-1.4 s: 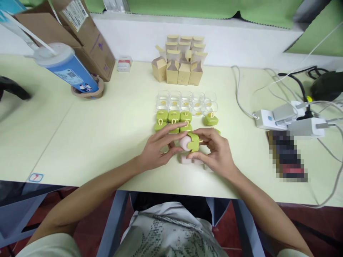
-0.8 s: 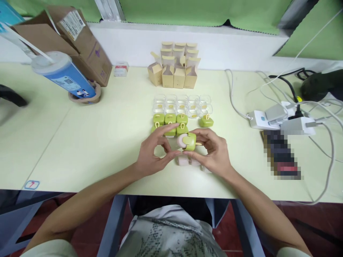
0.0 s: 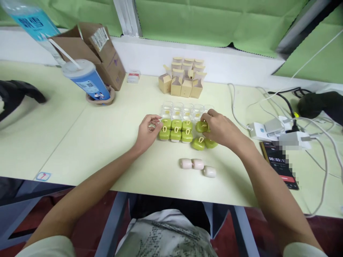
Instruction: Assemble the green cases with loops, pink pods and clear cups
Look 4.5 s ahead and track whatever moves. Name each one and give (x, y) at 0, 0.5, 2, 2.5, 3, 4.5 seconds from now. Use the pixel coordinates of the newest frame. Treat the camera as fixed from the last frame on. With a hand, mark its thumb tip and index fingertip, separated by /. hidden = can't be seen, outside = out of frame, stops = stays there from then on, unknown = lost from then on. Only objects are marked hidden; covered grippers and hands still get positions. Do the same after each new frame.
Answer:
green case with loop: (199, 143) (199, 143) (199, 143) (199, 142) (208, 136) (186, 157)
pink pod: (186, 163) (186, 163) (186, 163) (187, 163) (185, 150) (178, 160)
left hand: (162, 123)/(160, 118) (162, 123)/(162, 122) (162, 123)/(161, 121) (187, 170)/(188, 157) (185, 155)/(189, 146) (191, 185)/(181, 149)
right hand: (209, 131)/(202, 123) (204, 130)/(199, 125) (202, 122)/(199, 126) (199, 140)/(200, 137) (212, 141)/(206, 127) (181, 174)/(178, 149)

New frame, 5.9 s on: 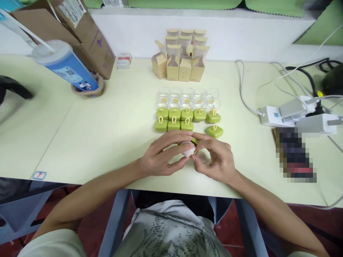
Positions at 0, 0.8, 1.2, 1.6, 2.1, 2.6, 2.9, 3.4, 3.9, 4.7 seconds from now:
green case with loop: (194, 142) (194, 144) (195, 143) (195, 143) (194, 138) (190, 144) (191, 146) (191, 152) (187, 156) (200, 129)
pink pod: (189, 150) (191, 154) (191, 150) (191, 143) (188, 140) (186, 148) (185, 147) (192, 155) (180, 155) hidden
left hand: (189, 157)/(195, 148) (194, 161)/(193, 153) (194, 157)/(194, 151) (188, 155)/(193, 139) (190, 150)/(193, 131) (189, 158)/(193, 137) (188, 160)/(194, 136) (187, 168)/(192, 143) (193, 177)/(185, 144) (160, 118)/(158, 113)
right hand: (191, 156)/(194, 154) (191, 158)/(194, 158) (191, 158)/(193, 155) (190, 156)/(196, 138) (193, 147)/(192, 129) (190, 154)/(187, 140) (193, 156)/(192, 142) (195, 164)/(196, 151) (186, 172)/(183, 143) (199, 135)/(196, 124)

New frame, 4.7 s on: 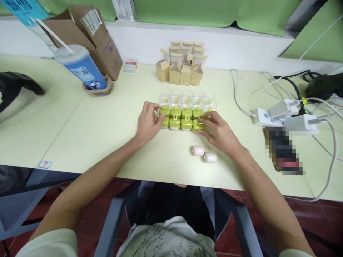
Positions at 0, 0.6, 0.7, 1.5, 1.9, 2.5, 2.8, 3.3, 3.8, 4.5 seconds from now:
green case with loop: (210, 111) (210, 111) (210, 111) (210, 111) (211, 116) (212, 116) (225, 108) (200, 125) (197, 129) (196, 134)
pink pod: (197, 151) (197, 151) (197, 151) (197, 151) (197, 151) (199, 152) (195, 148) (188, 130) (187, 131) (188, 138)
left hand: (162, 114)/(161, 110) (163, 114)/(160, 109) (163, 113)/(160, 108) (167, 114)/(160, 103) (160, 109)/(158, 99) (195, 160)/(205, 147) (196, 151)/(206, 144) (193, 139)/(189, 123) (192, 140)/(188, 126) (197, 161)/(180, 134)
right hand: (197, 130)/(195, 120) (200, 127)/(195, 117) (201, 127)/(195, 118) (214, 114)/(212, 107) (209, 118)/(210, 106) (216, 117)/(215, 107) (229, 105)/(226, 97) (198, 138)/(201, 124) (193, 143)/(196, 120) (185, 149)/(185, 126)

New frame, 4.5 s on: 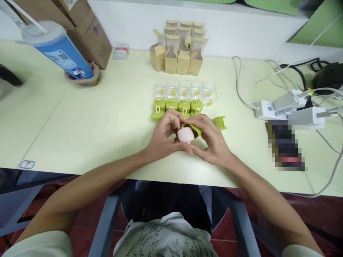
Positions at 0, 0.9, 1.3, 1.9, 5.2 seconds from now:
green case with loop: (194, 131) (192, 122) (191, 123) (194, 126) (208, 107)
pink pod: (185, 135) (189, 132) (192, 132) (195, 135) hidden
left hand: (194, 162)/(176, 130) (193, 147)/(192, 127) (196, 145)/(196, 128) (196, 146)/(199, 134) unknown
right hand: (182, 147)/(181, 122) (191, 150)/(198, 135) (191, 146)/(200, 138) (190, 144)/(201, 140) (212, 104)/(218, 95)

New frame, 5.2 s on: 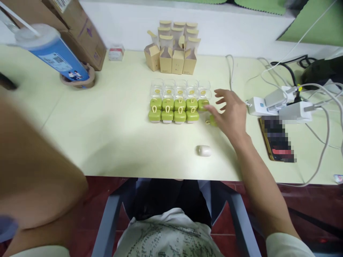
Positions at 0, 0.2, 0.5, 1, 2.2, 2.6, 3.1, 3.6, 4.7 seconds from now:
green case with loop: (213, 121) (213, 121) (223, 110) (186, 124) (182, 127) (183, 130) (185, 133) (184, 132) (178, 133)
pink pod: (204, 151) (202, 147) (199, 143) (178, 127) (177, 135) (181, 137) (183, 139) (182, 138) (178, 133)
right hand: (206, 102)/(212, 94) (210, 114)/(218, 113) (215, 121)/(215, 109) (185, 133)/(182, 113) (182, 142)/(183, 135) (185, 145)/(189, 138) (186, 147)/(190, 142) (188, 148)/(190, 142) (186, 141)/(188, 134)

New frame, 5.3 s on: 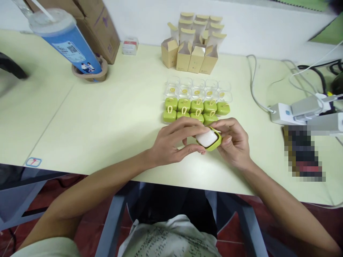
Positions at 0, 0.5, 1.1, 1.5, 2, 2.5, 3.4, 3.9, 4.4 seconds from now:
green case with loop: (214, 141) (217, 140) (211, 139) (206, 137) (207, 142) (209, 136) (209, 137) (209, 137) (226, 120)
pink pod: (207, 138) (209, 138) (204, 135) (197, 136) (199, 141) (200, 135) (200, 136) (200, 136) (217, 119)
left hand: (208, 152)/(211, 132) (207, 150)/(213, 133) (208, 144)/(213, 131) (205, 141)/(203, 132) (202, 145)/(202, 140) (208, 151)/(207, 127) (205, 151)/(205, 132) (205, 151)/(203, 131) (209, 159)/(217, 111)
right hand: (223, 140)/(214, 126) (227, 140)/(213, 130) (218, 140)/(210, 131) (205, 143)/(206, 130) (202, 150)/(207, 138) (204, 148)/(209, 130) (203, 149)/(206, 131) (202, 149)/(204, 131) (219, 129)/(231, 112)

